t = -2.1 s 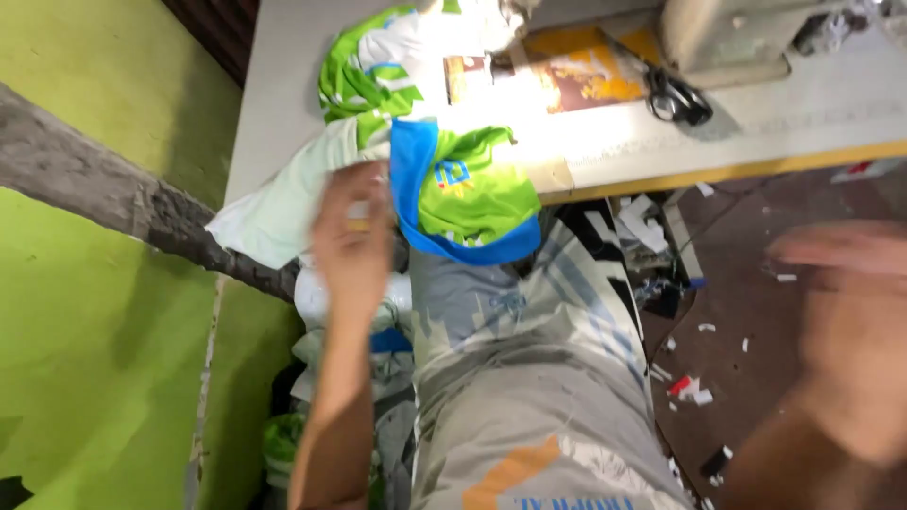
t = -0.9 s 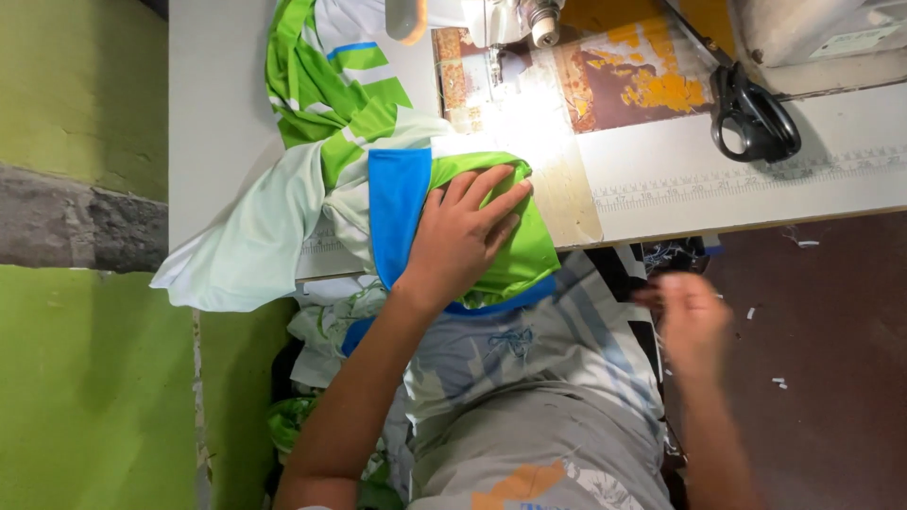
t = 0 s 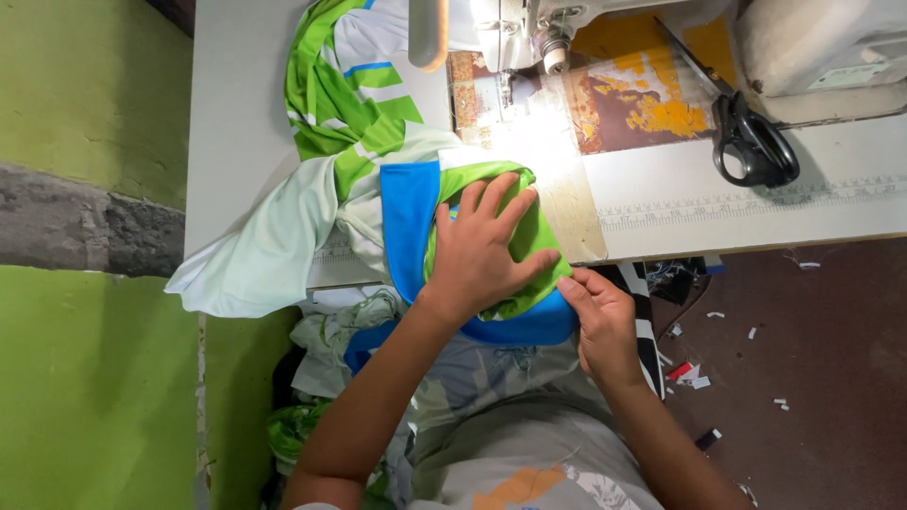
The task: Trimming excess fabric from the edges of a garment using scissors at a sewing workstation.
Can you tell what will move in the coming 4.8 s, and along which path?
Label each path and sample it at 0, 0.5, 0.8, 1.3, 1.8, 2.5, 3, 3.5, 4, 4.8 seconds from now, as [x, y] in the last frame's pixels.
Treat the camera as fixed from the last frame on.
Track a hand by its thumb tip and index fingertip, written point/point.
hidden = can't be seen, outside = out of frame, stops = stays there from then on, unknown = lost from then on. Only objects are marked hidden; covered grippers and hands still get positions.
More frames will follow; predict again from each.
green, white and blue jersey: [407, 198] [409, 196] [404, 198] [396, 195] [390, 185] [395, 184] [401, 187] [403, 186] [406, 188] [285, 143]
left hand: [556, 253]/[530, 194] [531, 234]/[534, 194] [535, 247]/[536, 228] [516, 236]/[511, 224] [502, 216]/[503, 212] [518, 212]/[518, 213] [528, 203]/[528, 207] [536, 205]/[534, 210] [540, 204]/[537, 208] [439, 141]/[415, 160]
right hand: [557, 272]/[547, 270] [567, 273]/[559, 266] [561, 256]/[552, 251] [543, 239]/[536, 233] [509, 217]/[503, 191] [518, 207]/[511, 204] [535, 197]/[531, 196] [537, 195]/[534, 196] [534, 191]/[534, 201] [738, 163]/[762, 131]

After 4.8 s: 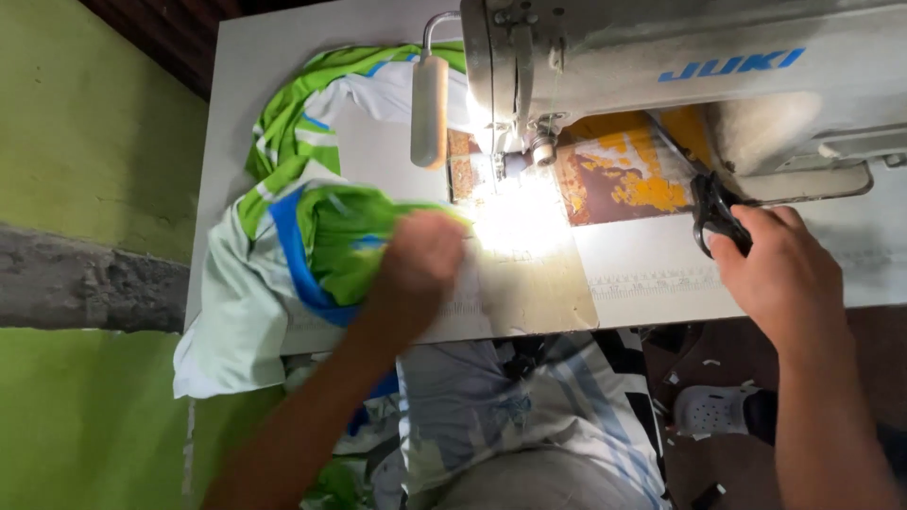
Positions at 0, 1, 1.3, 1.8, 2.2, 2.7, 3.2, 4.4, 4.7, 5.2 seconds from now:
green, white and blue jersey: [295, 234] [363, 237] [363, 236] [363, 236] [364, 235] [364, 236] [364, 235] [357, 239] [358, 275] [423, 241]
black-handled scissors: [704, 184] [626, 404] [634, 399] [638, 398] [638, 394] [636, 395] [636, 397] [708, 197] stops
left hand: [439, 225]/[416, 241] [510, 296]/[516, 298] [514, 300]/[524, 297] [526, 309]/[526, 295] [526, 307]/[524, 293] [526, 308]/[525, 294] [523, 308]/[528, 294] [466, 251]/[457, 235] [420, 235]/[423, 209] [543, 300]/[560, 288]
right hand: [720, 240]/[740, 210] [660, 458]/[683, 476] [665, 458]/[688, 468] [668, 455]/[683, 464] [671, 450]/[681, 461] [668, 448]/[679, 464] [659, 453]/[683, 467] [626, 278]/[593, 230] [522, 331]/[519, 316] [585, 346]/[576, 312]

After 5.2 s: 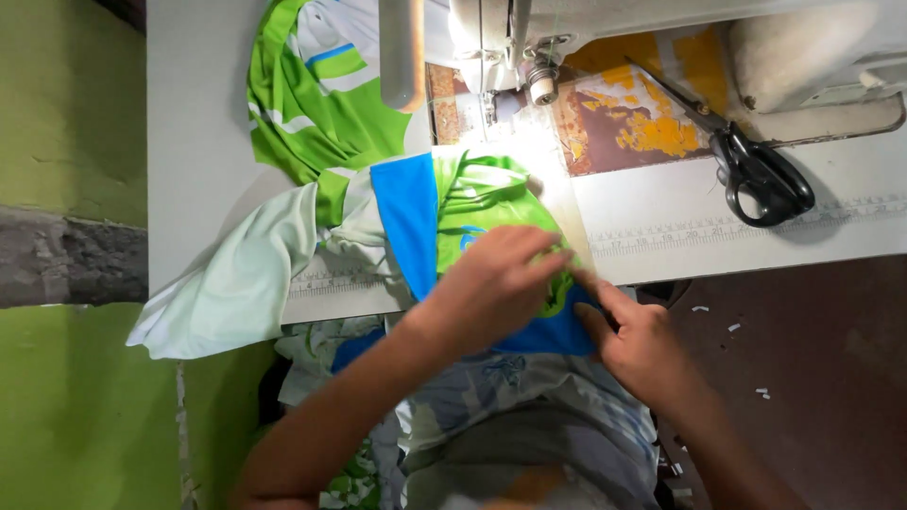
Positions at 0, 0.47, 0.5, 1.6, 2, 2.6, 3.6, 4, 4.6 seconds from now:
black-handled scissors: [727, 139] [727, 139] [727, 139] [661, 382] [671, 378] [670, 373] [669, 384] stops
left hand: [542, 260]/[560, 246] [535, 294]/[558, 278] [535, 294]/[558, 278] [531, 295]/[552, 276] [536, 296]/[553, 274] [537, 298]/[554, 273] stops
right hand: [586, 306]/[576, 270] [665, 287]/[654, 314] [690, 261]/[680, 270] [718, 429]/[701, 464] [731, 418]/[725, 461] [719, 412]/[717, 447] [699, 444]/[695, 454] [687, 447]/[692, 458] [692, 447]/[693, 459]

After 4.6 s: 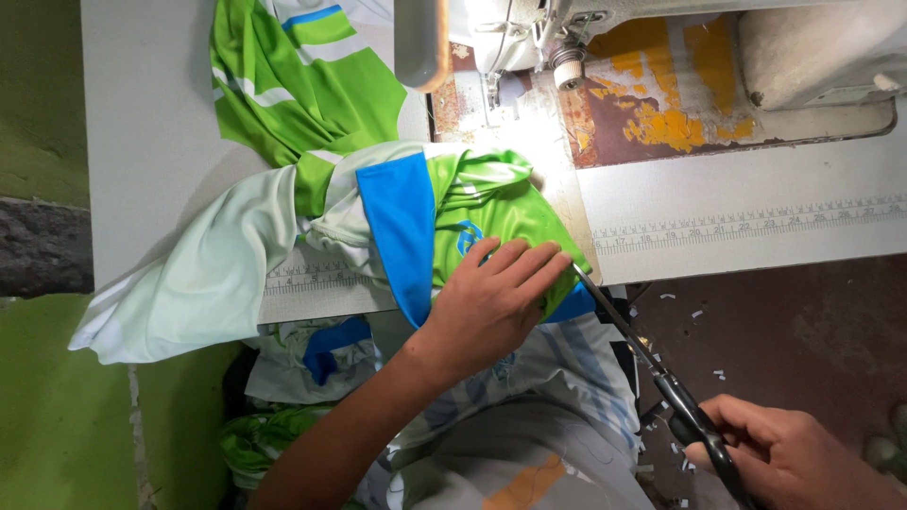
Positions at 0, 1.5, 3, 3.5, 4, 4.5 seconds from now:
green, white and blue jersey: [398, 198] [424, 139] [454, 139] stops
black-handled scissors: [665, 380] [653, 321] [589, 252] [584, 247] [572, 246] [573, 251]
left hand: [535, 293]/[566, 264] [393, 257]/[388, 233] [415, 275]/[396, 230] stops
right hand: [688, 443]/[686, 454] [706, 371]/[689, 356] [662, 281]/[672, 272] [657, 275]/[667, 270] [648, 272]/[657, 261] [648, 278]/[647, 272]

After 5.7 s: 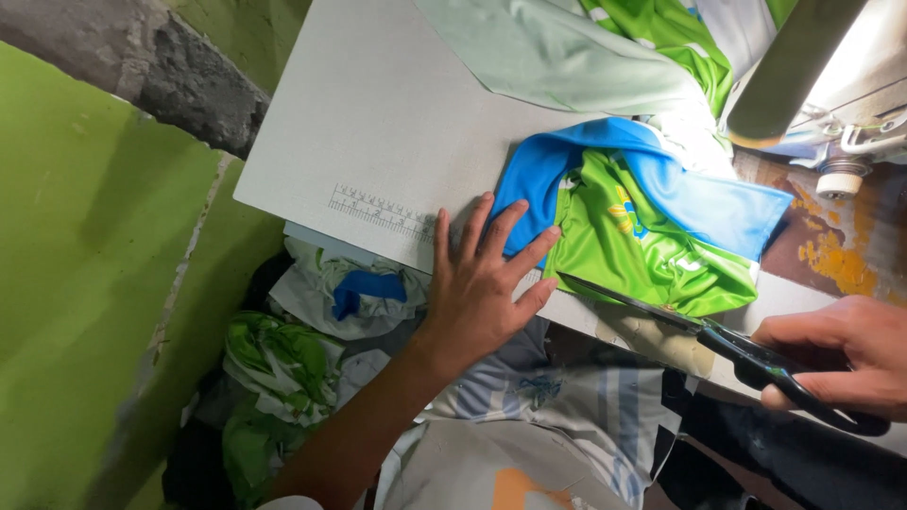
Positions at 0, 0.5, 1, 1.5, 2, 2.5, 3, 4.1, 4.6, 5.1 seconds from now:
green, white and blue jersey: [669, 178] [672, 182] [676, 186] [681, 175] [690, 183] [526, 198] [551, 201] [522, 246] [531, 253] [531, 254]
black-handled scissors: [711, 334] [711, 335] [719, 334] [862, 329] [874, 276] [895, 267] stops
left hand: [552, 283]/[556, 232] [555, 284]/[557, 233] [555, 284]/[556, 233] [552, 282]/[559, 231] [568, 244]/[593, 220] [545, 300]/[502, 263] [611, 293]/[657, 280] [596, 325]/[644, 308] [667, 365]/[667, 341] [667, 348]/[662, 334]
right hand: [763, 399]/[758, 386] [754, 407]/[772, 391] [765, 403]/[773, 385] [820, 381]/[814, 362] [844, 316]/[882, 300] [715, 398]/[710, 381] [619, 365]/[607, 369] [647, 360]/[633, 347] [665, 364]/[643, 344] [660, 348]/[662, 312]

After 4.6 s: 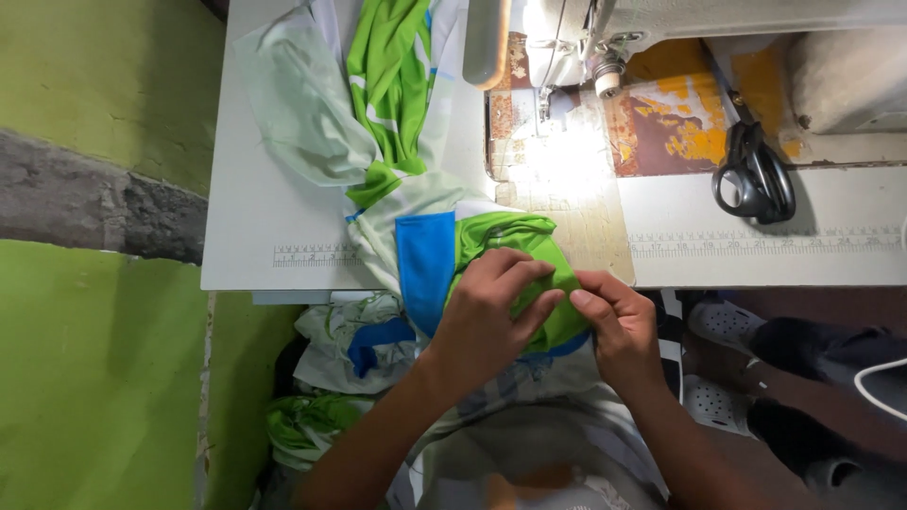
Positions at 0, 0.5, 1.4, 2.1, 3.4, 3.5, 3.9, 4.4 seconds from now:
green, white and blue jersey: [424, 244] [423, 244] [423, 240] [423, 239] [420, 148] stops
black-handled scissors: [747, 135] [747, 135] [747, 135] [747, 135] [728, 189] [696, 253] [634, 358] [635, 351]
left hand: [560, 289]/[554, 270] [547, 274]/[544, 265] [537, 262]/[530, 255] [526, 249]/[525, 251] [525, 246]/[527, 249] stops
right hand: [574, 291]/[557, 283] [567, 280]/[560, 251] [546, 263]/[541, 259] [549, 255]/[544, 255] [714, 234]/[731, 256] [701, 284]/[698, 300] [665, 401]/[679, 421] [668, 393]/[676, 414]

